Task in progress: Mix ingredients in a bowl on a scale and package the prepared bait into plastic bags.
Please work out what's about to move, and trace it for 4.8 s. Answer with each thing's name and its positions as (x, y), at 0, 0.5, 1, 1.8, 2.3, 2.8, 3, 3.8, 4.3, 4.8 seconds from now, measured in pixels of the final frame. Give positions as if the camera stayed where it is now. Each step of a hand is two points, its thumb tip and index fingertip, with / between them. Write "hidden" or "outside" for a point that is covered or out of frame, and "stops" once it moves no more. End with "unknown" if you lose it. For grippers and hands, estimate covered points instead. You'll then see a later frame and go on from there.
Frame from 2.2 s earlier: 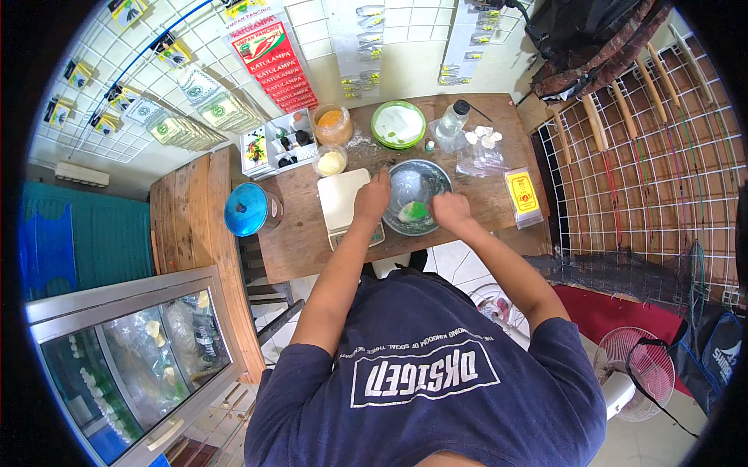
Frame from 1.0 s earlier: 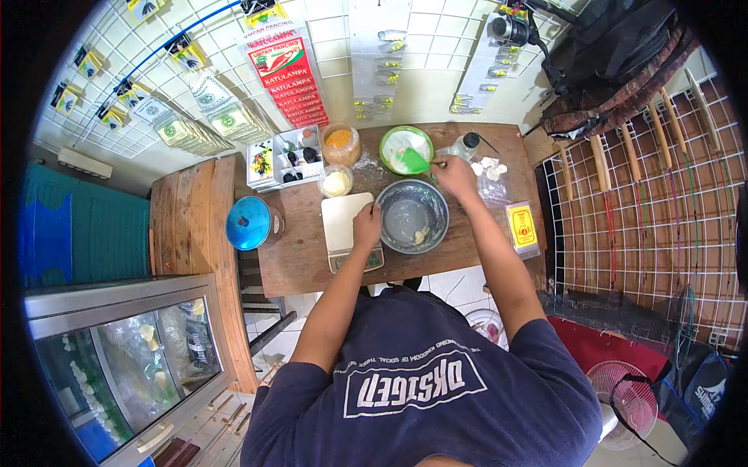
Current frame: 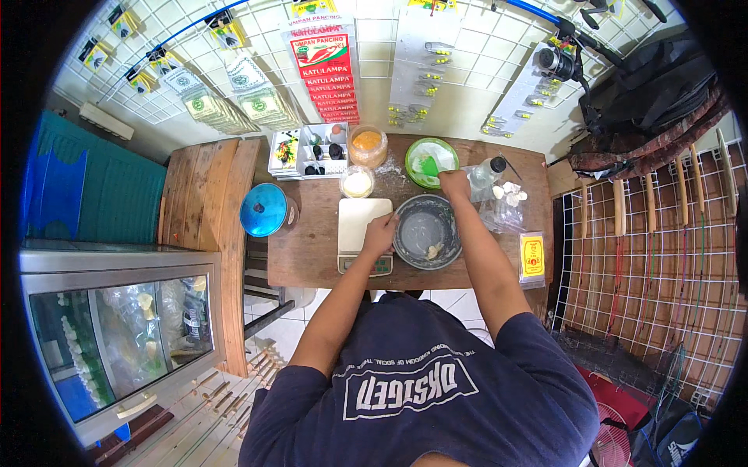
green plastic spatula: (431, 169) (447, 214) (452, 239) (417, 250) (449, 254) (446, 245) (435, 254) (443, 255) (445, 247) (445, 247)
small green essence bottle: (456, 194) (456, 194) (456, 194) (456, 194) (456, 194) (456, 194) (456, 194) (456, 194) (456, 194) (446, 205)
right hand: (441, 174)/(446, 174) (462, 218)/(463, 212) (465, 244)/(467, 244) (427, 262)/(425, 252) (463, 256)/(463, 254) (454, 248)/(456, 250) (444, 250)/(449, 255) (452, 248)/(457, 247) (465, 208)/(469, 203) (458, 191)/(454, 187)

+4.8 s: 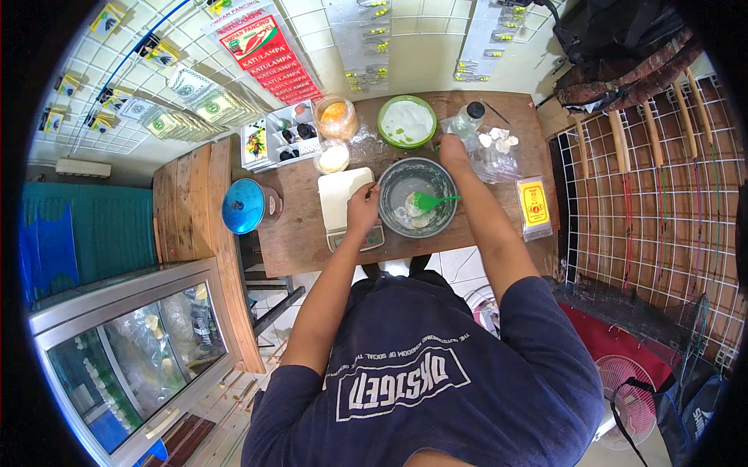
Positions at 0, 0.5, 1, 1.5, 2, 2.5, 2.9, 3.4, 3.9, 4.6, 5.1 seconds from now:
small green essence bottle: (426, 163) (413, 179) (417, 194) (411, 209) (408, 210) (411, 214) (410, 216) (413, 208) (413, 206) (423, 190) (444, 152)
small white bottle cap: (434, 158) (431, 172) (426, 190) (423, 207) (439, 201) (443, 200) (441, 201) (429, 209) (421, 201) (428, 184) (449, 150)
left hand: (375, 187)/(374, 186) (417, 190)/(411, 176) (421, 202)/(418, 186) (409, 216)/(411, 203) (409, 216)/(409, 208) (411, 222)/(412, 209) (410, 224)/(412, 212) (410, 211)/(414, 207) (408, 206)/(418, 200) (425, 196)/(423, 185) (442, 162)/(438, 150)
right hand: (441, 146)/(436, 142) (416, 178)/(422, 172) (425, 200)/(425, 179) (427, 213)/(422, 201) (442, 208)/(438, 197) (442, 207)/(442, 195) (441, 207)/(440, 195) (433, 214)/(429, 203) (428, 199)/(430, 190) (433, 190)/(436, 183) (444, 154)/(449, 149)

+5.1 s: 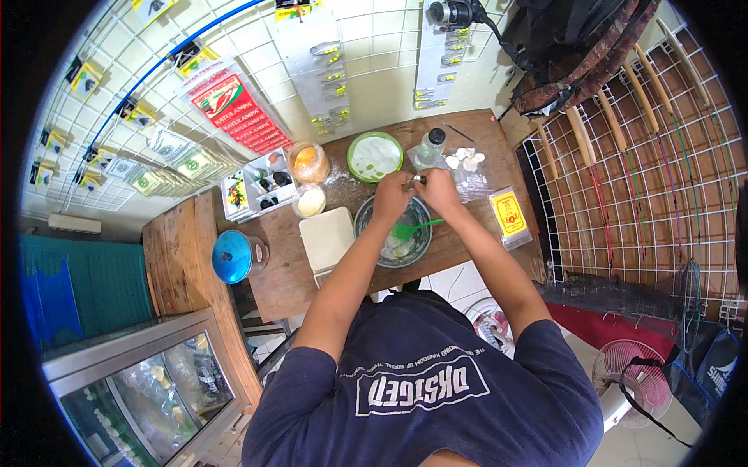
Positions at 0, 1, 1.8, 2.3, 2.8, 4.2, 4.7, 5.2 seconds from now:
green plastic spatula: (411, 229) (411, 229) (398, 231) (385, 241) (419, 228) (396, 231) (396, 226) (417, 230)
left hand: (414, 191)/(410, 180) (382, 192)/(374, 185) (362, 216)/(358, 216) (375, 213)/(370, 209) stops
right hand: (415, 183)/(419, 177) (418, 196)/(419, 184) (412, 229)/(403, 225) (404, 239)/(390, 237) (431, 239)/(433, 239) (417, 235)/(411, 226) (418, 230)/(410, 221) (429, 241)/(431, 238)

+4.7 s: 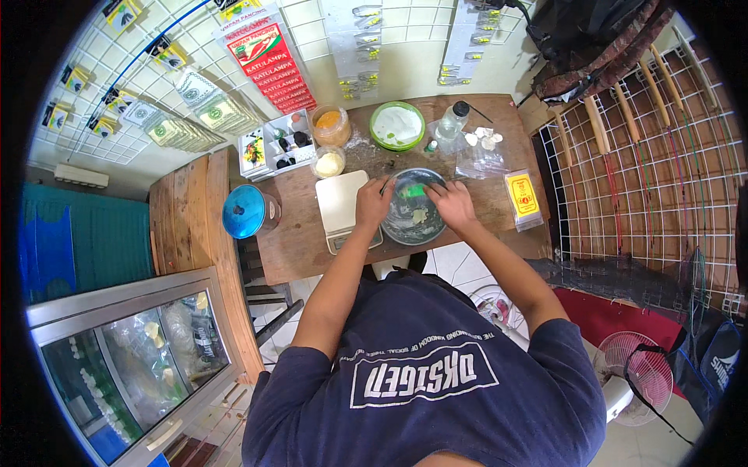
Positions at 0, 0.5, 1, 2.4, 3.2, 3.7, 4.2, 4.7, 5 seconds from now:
green plastic spatula: (416, 190) (436, 198) (431, 201) (429, 211) (418, 213) (419, 228) (417, 235) (429, 207) (427, 222)
right hand: (436, 199)/(429, 190) (446, 212)/(447, 210) (438, 205)/(448, 207) (435, 212)/(445, 212) (422, 219)/(433, 220) (423, 222)/(438, 226) (418, 234)/(428, 238) (434, 208)/(444, 209) (432, 225)/(441, 230)

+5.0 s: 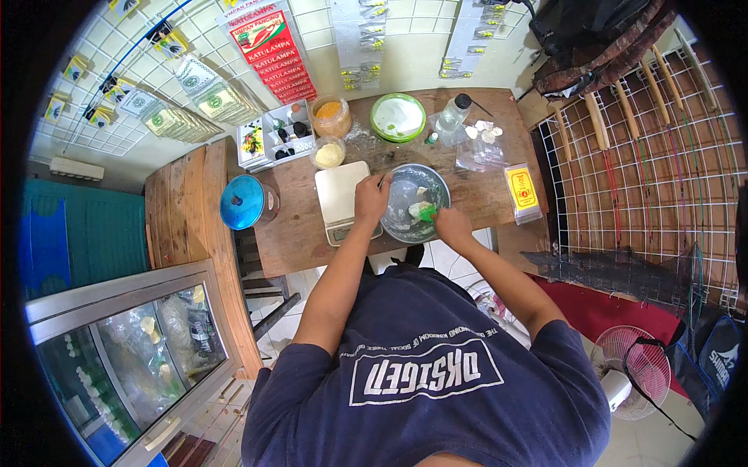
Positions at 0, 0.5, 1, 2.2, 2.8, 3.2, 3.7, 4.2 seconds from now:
green plastic spatula: (428, 214) (418, 202) (424, 224) (431, 233) (427, 217) (423, 224) (420, 214) (426, 201)
right hand: (432, 218)/(441, 222) (426, 200)/(434, 198) (431, 215)/(437, 214) (438, 224)/(446, 227) (434, 221)/(437, 219) (432, 226)/(434, 224) (432, 214)/(434, 211) (438, 201)/(440, 198)

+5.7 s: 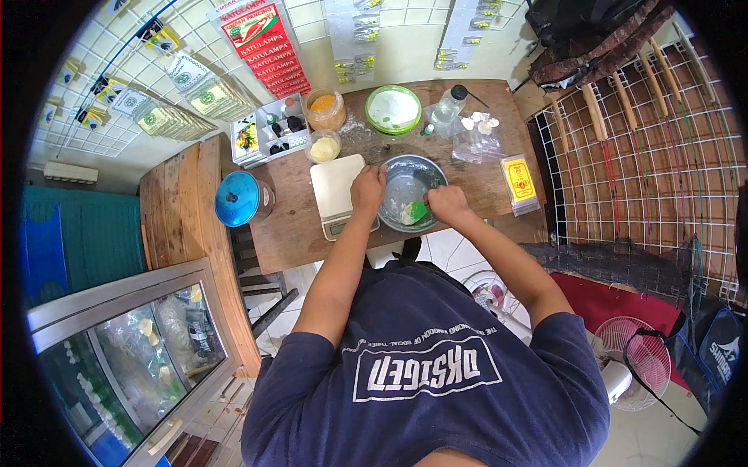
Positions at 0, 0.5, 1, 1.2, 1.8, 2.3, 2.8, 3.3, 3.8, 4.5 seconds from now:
grey mixing bowl: (411, 194) (414, 195) (407, 196) (410, 196) (344, 180) (330, 184) stops
green plastic spatula: (418, 209) (422, 214) (353, 186) stops
yellow-labelled pack of plastic bags: (520, 183) (520, 183) (520, 183) (520, 183) (520, 183) (520, 183) (520, 183) (516, 184) (510, 181) (379, 204)
left hand: (384, 168)/(379, 170) (387, 169)/(381, 171) (374, 186)/(371, 182) (375, 193)/(374, 188) (303, 185)/(309, 181) (287, 195)/(293, 192) (467, 182)/(463, 178) (501, 215)/(500, 199) (496, 201)/(502, 169) (398, 241)/(365, 164)
right hand: (432, 204)/(430, 203) (433, 208)/(435, 204) (442, 194)/(443, 182) (447, 188)/(448, 184) (387, 167)/(380, 164) (385, 172)/(381, 168) (497, 204)/(495, 200) (515, 212)/(513, 212) (511, 184)/(510, 186) (396, 217)/(408, 218)

